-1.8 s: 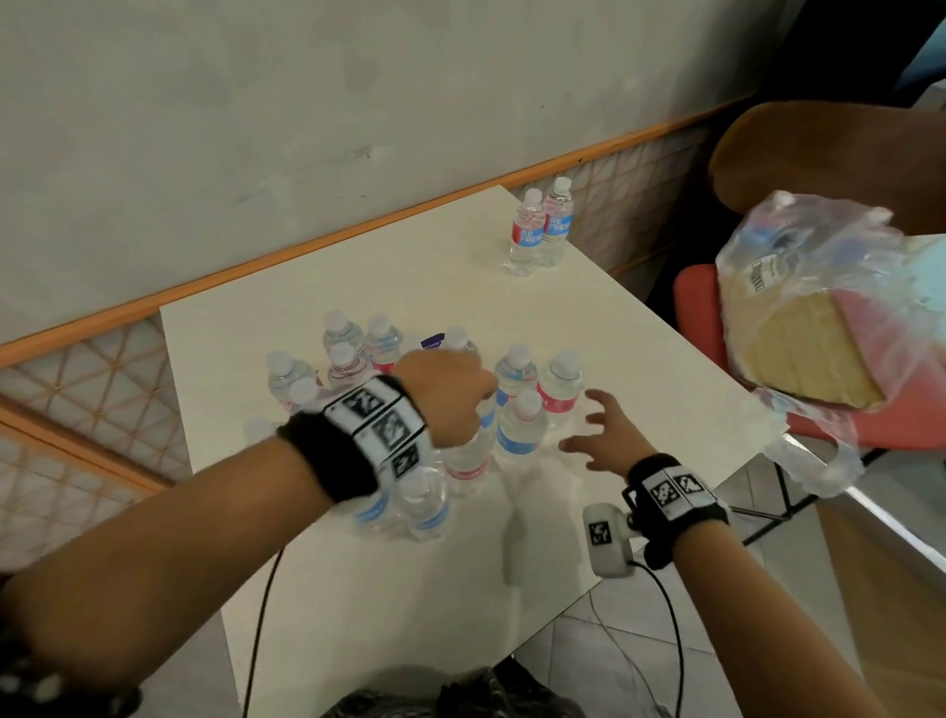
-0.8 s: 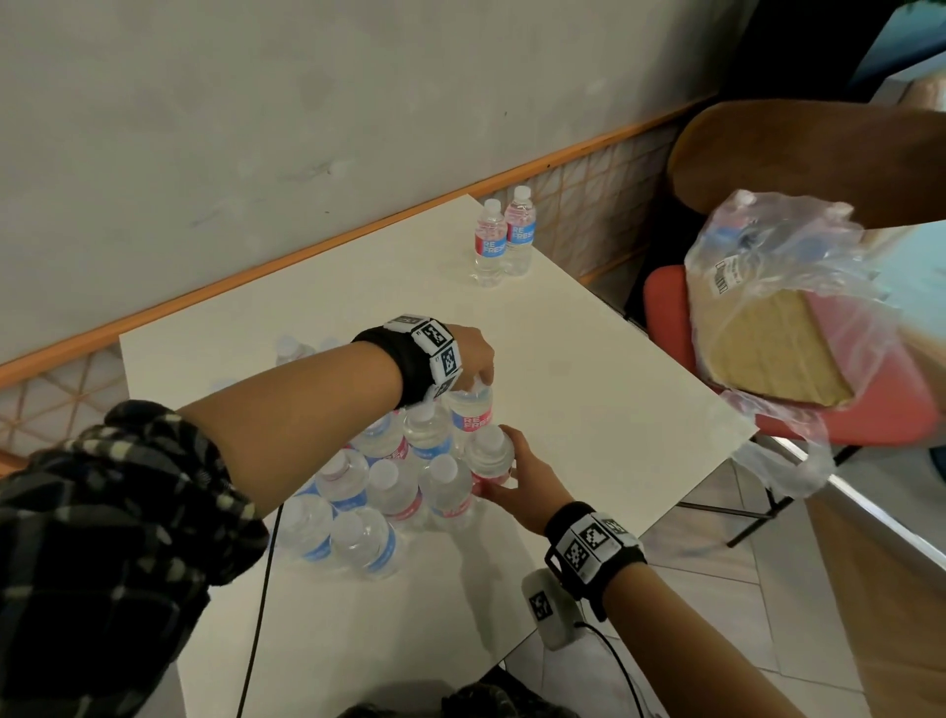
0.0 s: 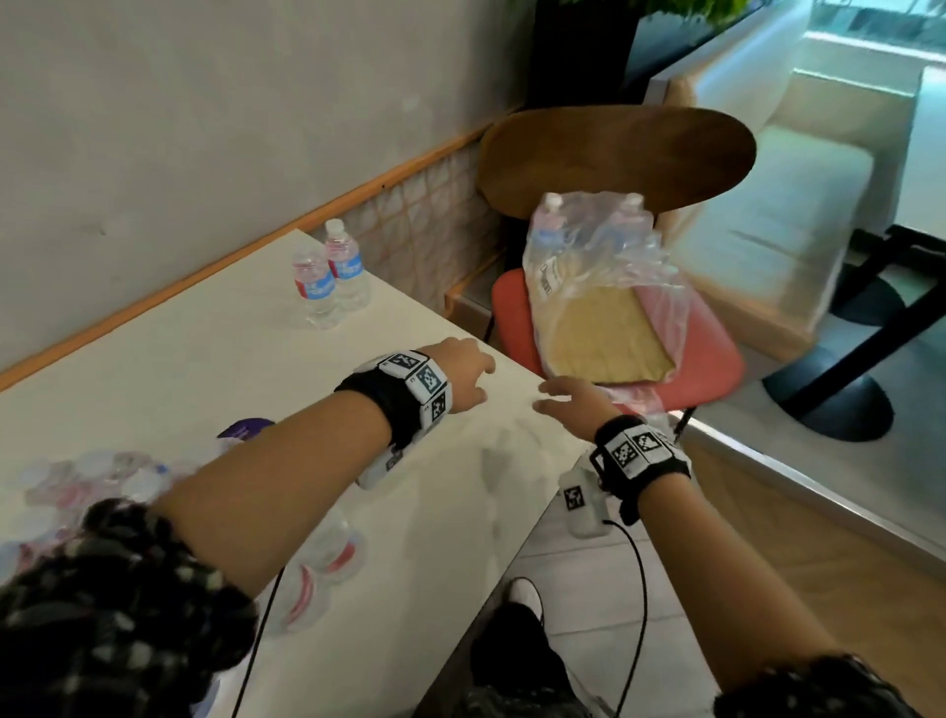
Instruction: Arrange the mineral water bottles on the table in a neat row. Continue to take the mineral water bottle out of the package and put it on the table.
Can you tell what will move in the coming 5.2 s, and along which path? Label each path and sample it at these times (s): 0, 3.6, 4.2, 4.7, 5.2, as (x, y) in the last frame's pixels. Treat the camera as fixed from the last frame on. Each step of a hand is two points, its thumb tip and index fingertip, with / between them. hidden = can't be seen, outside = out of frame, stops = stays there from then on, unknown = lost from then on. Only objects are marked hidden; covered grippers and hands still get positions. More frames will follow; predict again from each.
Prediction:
clear plastic bottle package with cardboard base: (606, 303) (618, 299) (632, 284) stops
small water bottle: (548, 227) hidden (656, 313) (589, 285) (395, 391)
small water bottle: (628, 225) hidden (687, 267) (682, 306) (461, 421)
left hand: (488, 389)/(492, 364) (616, 294)/(603, 284) (677, 319)/(657, 296) (613, 248)/(580, 246) (408, 372)/(381, 354)
right hand: (534, 403)/(541, 391) (646, 304)/(635, 306) (684, 261)/(681, 247) (685, 312)/(694, 292) (451, 427)/(437, 404)

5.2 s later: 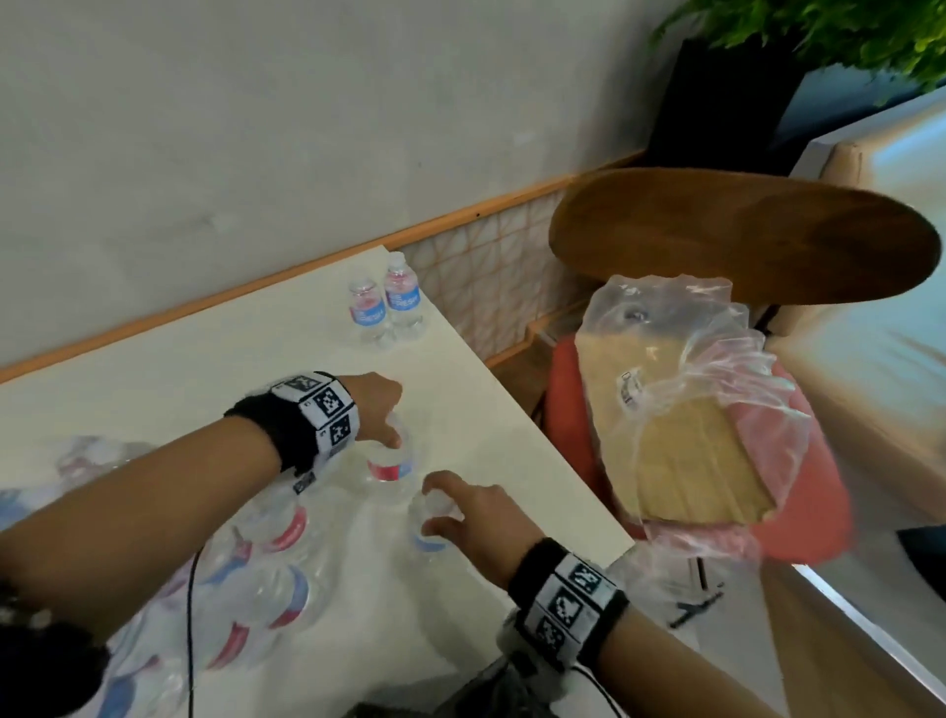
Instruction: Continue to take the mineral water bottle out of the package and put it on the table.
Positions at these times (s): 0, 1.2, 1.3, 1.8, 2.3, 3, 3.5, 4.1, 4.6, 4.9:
small water bottle: (275, 521) (275, 521) (275, 521) (275, 521) (275, 521) (275, 521) (275, 521) (317, 487) (424, 366) (432, 358)
small water bottle: (387, 456) (352, 463) (352, 463) (357, 441) (402, 382) (342, 337) (320, 330) (326, 334) (329, 330) (333, 327)
small water bottle: (432, 523) (345, 522) (345, 522) (335, 524) (323, 395) (294, 366) stops
left hand: (404, 441)/(386, 411) (365, 428)/(343, 418) (368, 466)/(341, 445) (349, 478)/(322, 474) (334, 364)/(288, 369) (291, 331)/(272, 322) (289, 357)/(287, 334) (334, 333)/(338, 287) (328, 310)/(330, 294) (333, 308)/(336, 293)
right hand: (423, 522)/(420, 488) (468, 432)/(462, 393) (419, 443)/(411, 392) (367, 445)/(362, 417) (398, 382)/(404, 352) (339, 331)/(342, 308) (324, 393)/(319, 377) (294, 494)/(289, 452) (408, 359)/(419, 329) (409, 367)/(440, 333)

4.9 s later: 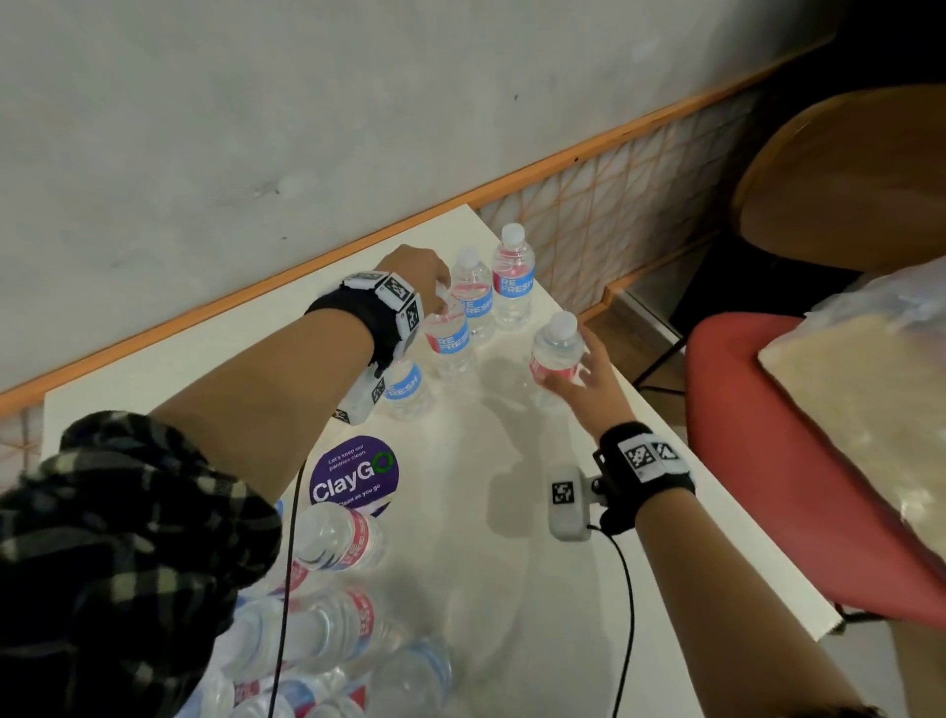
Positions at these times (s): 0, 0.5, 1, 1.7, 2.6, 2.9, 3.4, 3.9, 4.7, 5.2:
small water bottle: (556, 360) (551, 357) (546, 352) (537, 345) (530, 334) (528, 331) (539, 313) stops
small water bottle: (446, 330) (433, 325) (433, 314) stops
small water bottle: (402, 383) (402, 383) (402, 383) (402, 383) (395, 346) (397, 344) (398, 345) (387, 337) stops
left hand: (442, 303)/(442, 281) (425, 300)/(425, 286) (423, 289)/(433, 273) (408, 324)/(379, 307) (382, 312)/(380, 309) (382, 313)/(384, 308) (382, 317)/(380, 314) (373, 308)/(371, 297) (382, 309)/(383, 290) (384, 357)/(369, 305)
right hand: (538, 378)/(572, 331) (531, 384)/(551, 361) (531, 378)/(553, 354) (521, 381)/(558, 351) (521, 371)/(556, 341) (516, 366)/(553, 336) (524, 351)/(561, 324) (525, 347)/(561, 318) (521, 348)/(562, 323) (536, 406)/(554, 374)

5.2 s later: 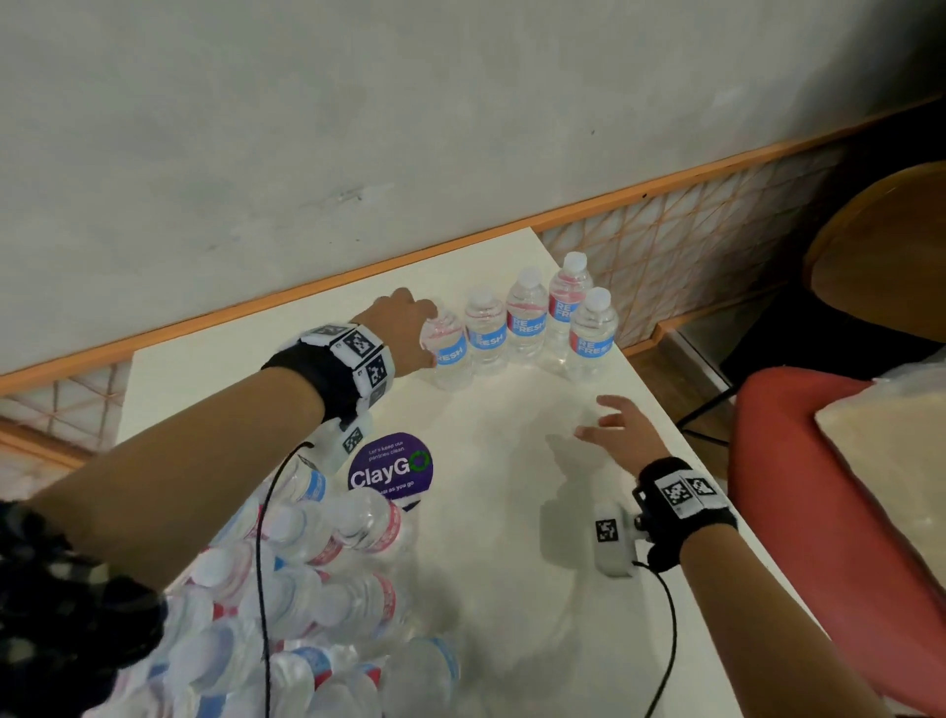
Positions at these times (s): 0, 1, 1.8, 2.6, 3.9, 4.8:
small water bottle: (421, 674) (438, 653) (617, 553) (590, 443) (545, 354) (542, 351)
small water bottle: (347, 699) outside (540, 570) (502, 435) (455, 416) (454, 416)
left hand: (438, 361)/(431, 312) outside/(359, 688) (542, 574)/(542, 537) (526, 458)/(503, 418) (476, 431)/(448, 393) (474, 431)/(449, 393)
right hand: (575, 431)/(597, 402) outside/(389, 653) (578, 574)/(633, 528) (593, 420)/(587, 384) (562, 335)/(547, 310) (560, 327)/(544, 299)

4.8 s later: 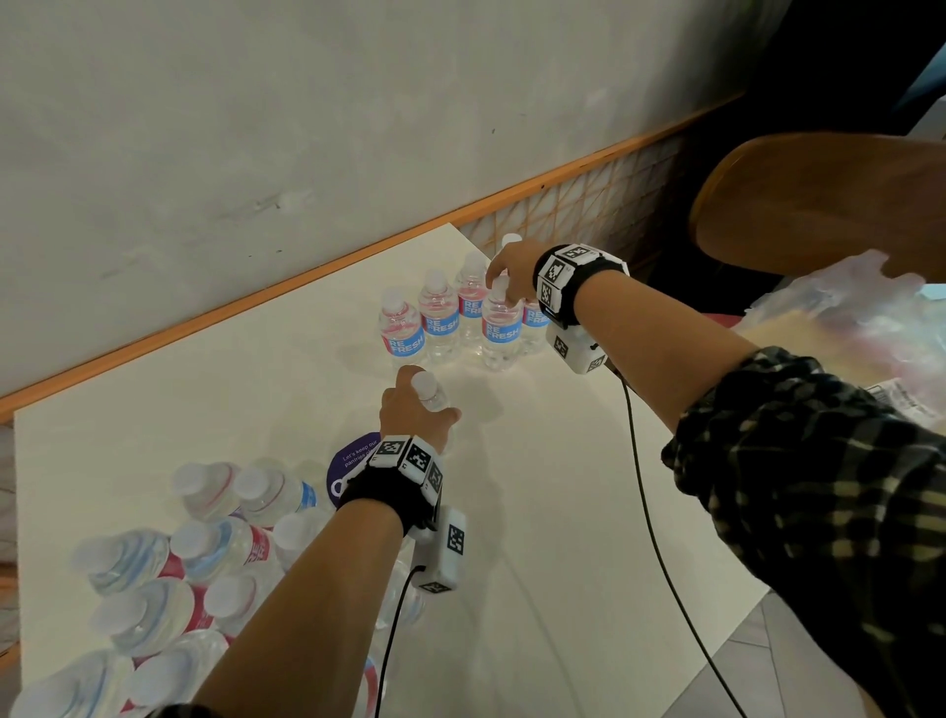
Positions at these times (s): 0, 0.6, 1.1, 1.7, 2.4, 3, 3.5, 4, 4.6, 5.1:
small water bottle: (430, 400) (431, 413) (459, 366) (464, 357) (466, 355) (464, 354) (464, 353) (466, 350) (469, 352) (474, 353)
small water bottle: (370, 525) (370, 525) (370, 525) (375, 528) (411, 404) (411, 394) (411, 391) (410, 392) (410, 401) (419, 412)
left hand: (456, 408)/(423, 378) (430, 422)/(401, 391) (412, 428)/(399, 418) (390, 519)/(370, 487) (427, 358)/(400, 375) (422, 368)/(389, 348) (425, 362)/(395, 351) (425, 362)/(398, 349) (425, 363)/(395, 344) (474, 326)/(460, 320)
right hand: (513, 300)/(492, 279) (428, 410)/(411, 385) (449, 345)/(459, 321) (477, 312)/(475, 301) (457, 328)/(454, 305) (462, 403)/(484, 379) (451, 391)/(487, 368) (447, 382)/(489, 361) (470, 394)/(491, 368) (473, 400)/(491, 373)

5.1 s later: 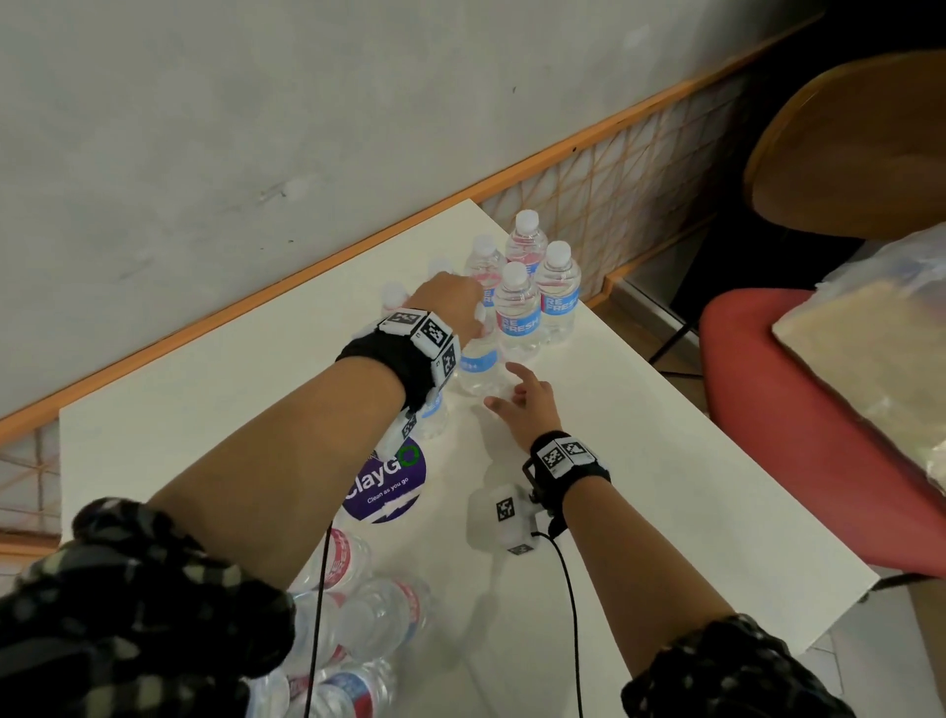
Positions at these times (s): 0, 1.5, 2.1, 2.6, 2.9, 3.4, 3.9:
small water bottle: (430, 410) (432, 365) (434, 362) (436, 361) (436, 360) (431, 366) (431, 366)
left hand: (480, 321)/(465, 314) (447, 351)/(422, 320) (440, 349)/(418, 320) (451, 363)/(381, 287) (448, 366)/(381, 292) (417, 479)/(401, 412) (295, 685)/(318, 601)
right hand: (488, 397)/(508, 366) (472, 380)/(507, 353) (481, 378)/(513, 352) (483, 378)/(511, 357) (484, 382)/(516, 359) (517, 469)/(535, 455) (346, 621)/(368, 588)

